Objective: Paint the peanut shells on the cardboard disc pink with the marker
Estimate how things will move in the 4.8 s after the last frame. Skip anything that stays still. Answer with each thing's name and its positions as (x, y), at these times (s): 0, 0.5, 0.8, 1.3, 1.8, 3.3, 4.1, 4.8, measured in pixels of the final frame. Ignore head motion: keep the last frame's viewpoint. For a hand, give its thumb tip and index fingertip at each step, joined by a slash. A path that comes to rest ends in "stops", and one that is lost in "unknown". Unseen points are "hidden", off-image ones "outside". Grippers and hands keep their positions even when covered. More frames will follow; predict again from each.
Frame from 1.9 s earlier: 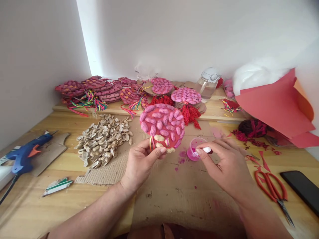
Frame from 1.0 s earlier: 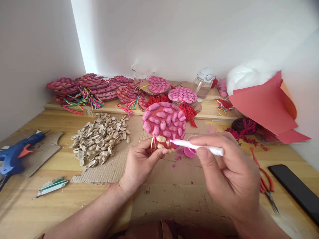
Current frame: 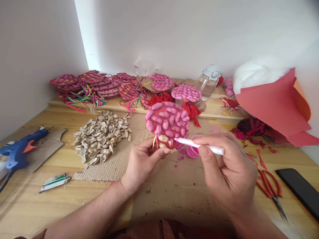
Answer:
white marker with pink tip: (199, 145) (197, 148) (199, 147) (195, 152) (195, 153) (192, 153) stops
right hand: (199, 150)/(197, 143) (199, 153)/(195, 147) (201, 153)/(196, 146) (196, 156)/(193, 150) (197, 157)/(192, 152) (192, 156)/(189, 150) stops

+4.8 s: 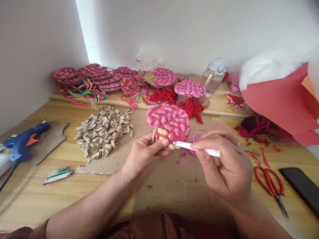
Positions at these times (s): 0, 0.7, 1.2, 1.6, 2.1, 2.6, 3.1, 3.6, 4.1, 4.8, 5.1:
white marker with pink tip: (197, 148) (200, 146) (202, 145) (200, 144) (196, 147) (207, 155) (196, 152) (194, 156) (194, 154) (197, 155) (195, 159)
left hand: (170, 140)/(169, 140) (170, 139)/(169, 142) (170, 140)/(169, 142) (169, 140)/(169, 142) (168, 139)/(168, 140) (165, 144)/(164, 142) (164, 145)/(164, 142) (163, 146)/(164, 144) (164, 147)/(164, 143) (164, 146)/(164, 142) (162, 145)/(162, 143)
right hand: (198, 151)/(195, 148) (201, 149)/(197, 145) (203, 147)/(199, 143) (202, 147)/(198, 143) (198, 150)/(194, 148) (209, 159)/(205, 153) (196, 157)/(193, 150) (194, 161)/(191, 156) (195, 159)/(192, 156) (197, 161)/(194, 156) (196, 164)/(192, 159)

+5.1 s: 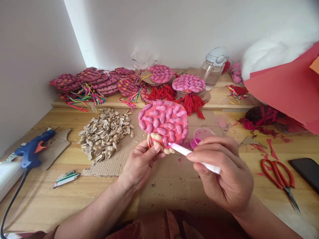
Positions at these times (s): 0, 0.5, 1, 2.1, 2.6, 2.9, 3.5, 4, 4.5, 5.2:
white marker with pink tip: (194, 157) (192, 155) (192, 156) (187, 154) (187, 154) (188, 153) (192, 150) (190, 152) (189, 152) (185, 154)
left hand: (161, 144)/(162, 142) (161, 144)/(161, 142) (161, 143)/(161, 141) (165, 148)/(164, 149) (165, 148)/(163, 149) (164, 148)/(163, 150) (165, 149)/(164, 149) stops
right hand: (196, 162)/(191, 158) (194, 161)/(189, 156) (193, 159)/(189, 156) (190, 159)/(183, 156) (188, 159)/(182, 154) (190, 157)/(185, 154) (192, 155)/(188, 147) (188, 155)/(185, 149) (188, 153)/(186, 150) (183, 153)/(181, 153)

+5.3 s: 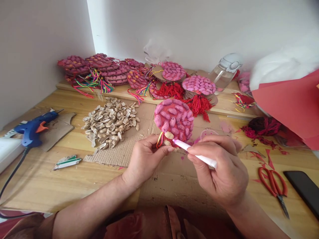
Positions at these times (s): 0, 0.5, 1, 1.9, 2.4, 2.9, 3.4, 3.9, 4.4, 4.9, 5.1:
peanut-shell disc with yellow loop: (174, 121) (173, 122) (170, 122) (164, 119) (168, 119) (169, 120) (172, 122) (171, 120) (171, 121) (174, 121) (174, 121)
white marker with pink tip: (195, 152) (193, 154) (194, 156) (213, 142) (215, 141) (226, 139) (216, 148) (200, 148) (198, 149) (198, 146) (207, 144)
left hand: (174, 147)/(171, 148) (175, 147)/(171, 149) (171, 143)/(169, 145) (168, 140)/(165, 139) (170, 141)/(166, 139) (170, 140)/(167, 138) (171, 142)/(170, 138) (172, 144)/(170, 142) (173, 143)/(170, 145) stops
right hand: (193, 151)/(192, 151) (192, 154)/(189, 157) (193, 155)/(189, 157) (213, 141)/(209, 140) (217, 139)/(214, 139) (224, 138)/(223, 136) (219, 151)/(213, 143) (202, 151)/(197, 146) (198, 152)/(193, 147) (199, 150)/(195, 145) (206, 149)/(203, 142)

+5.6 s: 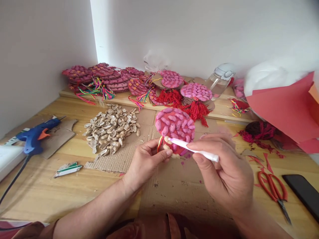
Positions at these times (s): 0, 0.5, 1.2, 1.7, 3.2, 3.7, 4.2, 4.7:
peanut-shell disc with yellow loop: (174, 131) (174, 131) (175, 132) (171, 128) (180, 131) (181, 132) (177, 129) (170, 128)
white marker with pink tip: (194, 149) (192, 147) (194, 147) (207, 145) (199, 154) (200, 150) (234, 144) (212, 147)
left hand: (174, 150)/(173, 147) (173, 149)/(171, 147) (173, 150)/(173, 146) (170, 146)/(169, 144) (175, 153)/(174, 148) (174, 153)/(174, 146) (173, 151)/(171, 148) (169, 147)/(168, 143)
right hand: (196, 155)/(192, 147) (196, 153)/(191, 147) (196, 153)/(192, 146) (208, 150)/(206, 142) (200, 160)/(197, 153) (202, 155)/(199, 150) (235, 147)/(231, 141) (212, 146)/(211, 144)

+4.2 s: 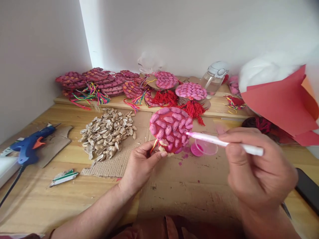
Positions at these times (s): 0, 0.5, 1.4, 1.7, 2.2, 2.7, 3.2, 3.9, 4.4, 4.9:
white marker with pink tip: (225, 143) (207, 145) (223, 142) (196, 147) (183, 152) (180, 156) (178, 157) (178, 156) (178, 157) (184, 153)
left hand: (168, 152)/(166, 149) (164, 148)/(164, 144) (168, 151)/(166, 149) (171, 154)/(168, 152) (170, 154)/(168, 153) (168, 153)/(168, 152) (168, 154)/(166, 154) (168, 155)/(167, 155) (168, 155)/(167, 157) (169, 154)/(168, 155)
right hand: (226, 145)/(222, 139) (207, 144)/(206, 143) (225, 146)/(221, 139) (193, 153)/(194, 144) (182, 152)/(182, 150) (179, 156)/(176, 157) (178, 157)/(175, 159) (179, 157)/(176, 160) (178, 157)/(175, 160) (183, 154)/(181, 155)

